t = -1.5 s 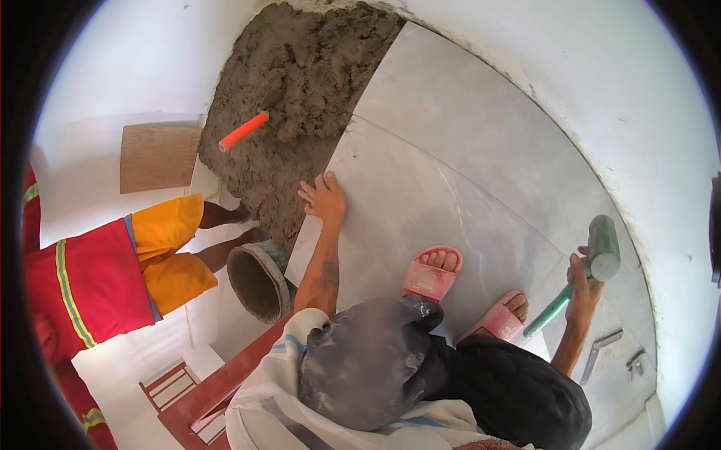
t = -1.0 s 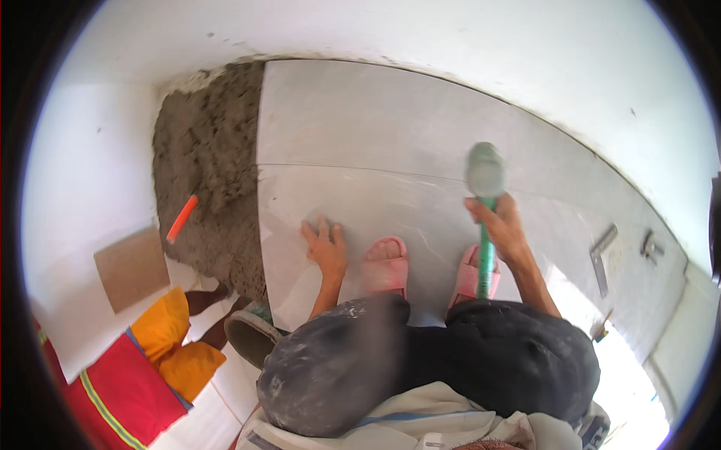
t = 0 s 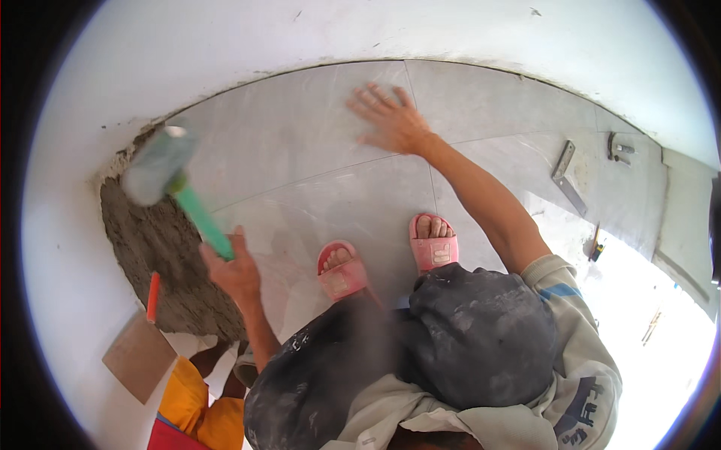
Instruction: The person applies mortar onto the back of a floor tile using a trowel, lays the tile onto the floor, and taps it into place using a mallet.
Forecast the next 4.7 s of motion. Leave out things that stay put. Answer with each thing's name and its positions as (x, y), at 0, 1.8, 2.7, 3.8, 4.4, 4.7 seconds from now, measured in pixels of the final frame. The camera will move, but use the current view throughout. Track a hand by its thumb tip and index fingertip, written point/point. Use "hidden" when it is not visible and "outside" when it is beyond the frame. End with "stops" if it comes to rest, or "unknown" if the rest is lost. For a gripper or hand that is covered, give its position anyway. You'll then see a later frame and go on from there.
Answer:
green-handled rubber mallet: (182, 195) (272, 171) (232, 176) (249, 151) (252, 175) (110, 231)
left hand: (235, 227)/(229, 238) (286, 204)/(285, 215) (243, 217)/(243, 225) (268, 176)/(266, 189) (275, 211)/(266, 209) (149, 255)/(175, 245)
right hand: (359, 137)/(350, 99) (342, 170)/(294, 128) (319, 168)/(277, 114) (326, 137)/(297, 97) (325, 122)/(306, 80) (311, 134)/(287, 86)

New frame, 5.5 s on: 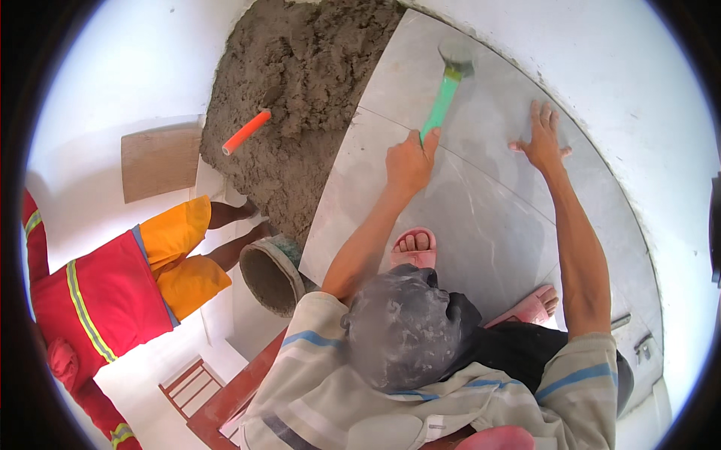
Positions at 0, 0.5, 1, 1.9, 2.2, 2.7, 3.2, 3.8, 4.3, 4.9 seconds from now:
green-handled rubber mallet: (445, 97) (421, 82) (421, 98) (440, 91) (426, 88) (429, 91) (439, 127) (444, 147) (444, 147) (416, 48)
left hand: (434, 131)/(420, 144) (414, 137)/(408, 150) (410, 136)/(404, 144) (431, 127)/(417, 126) (426, 125)/(409, 137) (433, 130)/(421, 151) (435, 169)/(420, 179) (367, 106)/(359, 131) (377, 124)/(383, 141) (455, 148)/(437, 158)
right hand: (515, 144)/(534, 101) (512, 145)/(533, 103) (515, 143)/(536, 101) (516, 136)/(548, 101) (572, 190)/(602, 179) (581, 221)/(603, 177) (586, 223)/(605, 179) (588, 226)/(606, 180) (588, 226)/(606, 179) (578, 222)/(597, 170)

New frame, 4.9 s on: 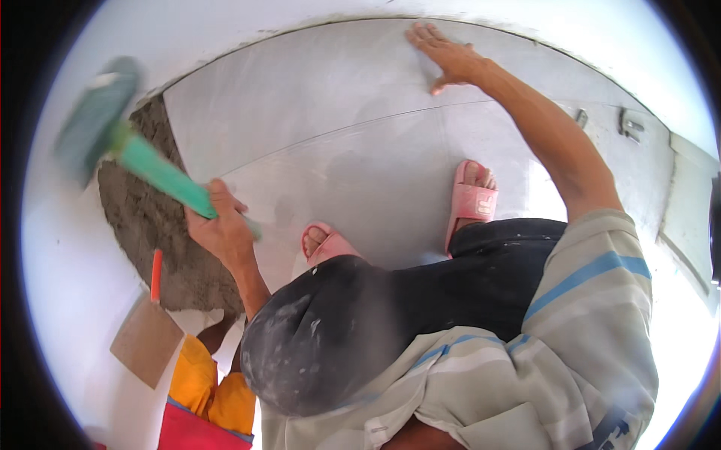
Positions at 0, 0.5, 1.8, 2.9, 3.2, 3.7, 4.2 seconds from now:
green-handled rubber mallet: (141, 157) (241, 121) (248, 153) (293, 90) (295, 124) (308, 119) (338, 88)
left hand: (226, 174)/(229, 190) (273, 165)/(276, 181) (276, 188)/(289, 184) (290, 145)/(301, 161) (312, 162)/(300, 159) (294, 159)/(293, 171) (324, 140)/(323, 155)
right hand: (440, 88)/(406, 32) (451, 91)/(418, 35) (447, 90)/(412, 32) (424, 89)/(454, 38) (418, 87)/(443, 41) (419, 85)/(440, 38) (433, 86)/(456, 41)

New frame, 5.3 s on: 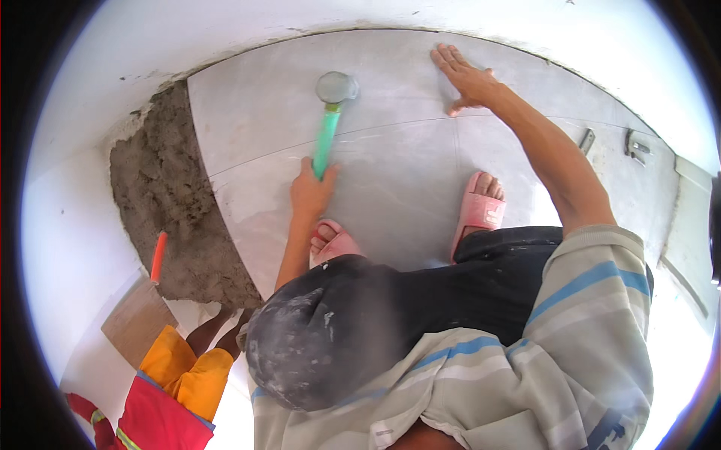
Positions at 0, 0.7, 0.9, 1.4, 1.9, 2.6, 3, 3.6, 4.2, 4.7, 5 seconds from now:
green-handled rubber mallet: (328, 124) (357, 117) (357, 125) (329, 131) stops
left hand: (339, 158)/(323, 170) (363, 150)/(345, 160) (370, 155)/(349, 159) (298, 148)/(296, 171) (256, 155)/(258, 177) (276, 239)/(287, 250) (293, 230)/(310, 242) (287, 247)/(288, 252) (316, 244)/(315, 246) unknown
right hand: (461, 111)/(435, 50) (465, 118)/(438, 53) (467, 118)/(439, 51) (469, 116)/(439, 51) (472, 116)/(443, 52) (468, 118)/(438, 56) (483, 76)/(455, 47) (298, 338)/(268, 344) (327, 353)/(294, 345) (328, 364)/(294, 358) (329, 366)/(294, 357)

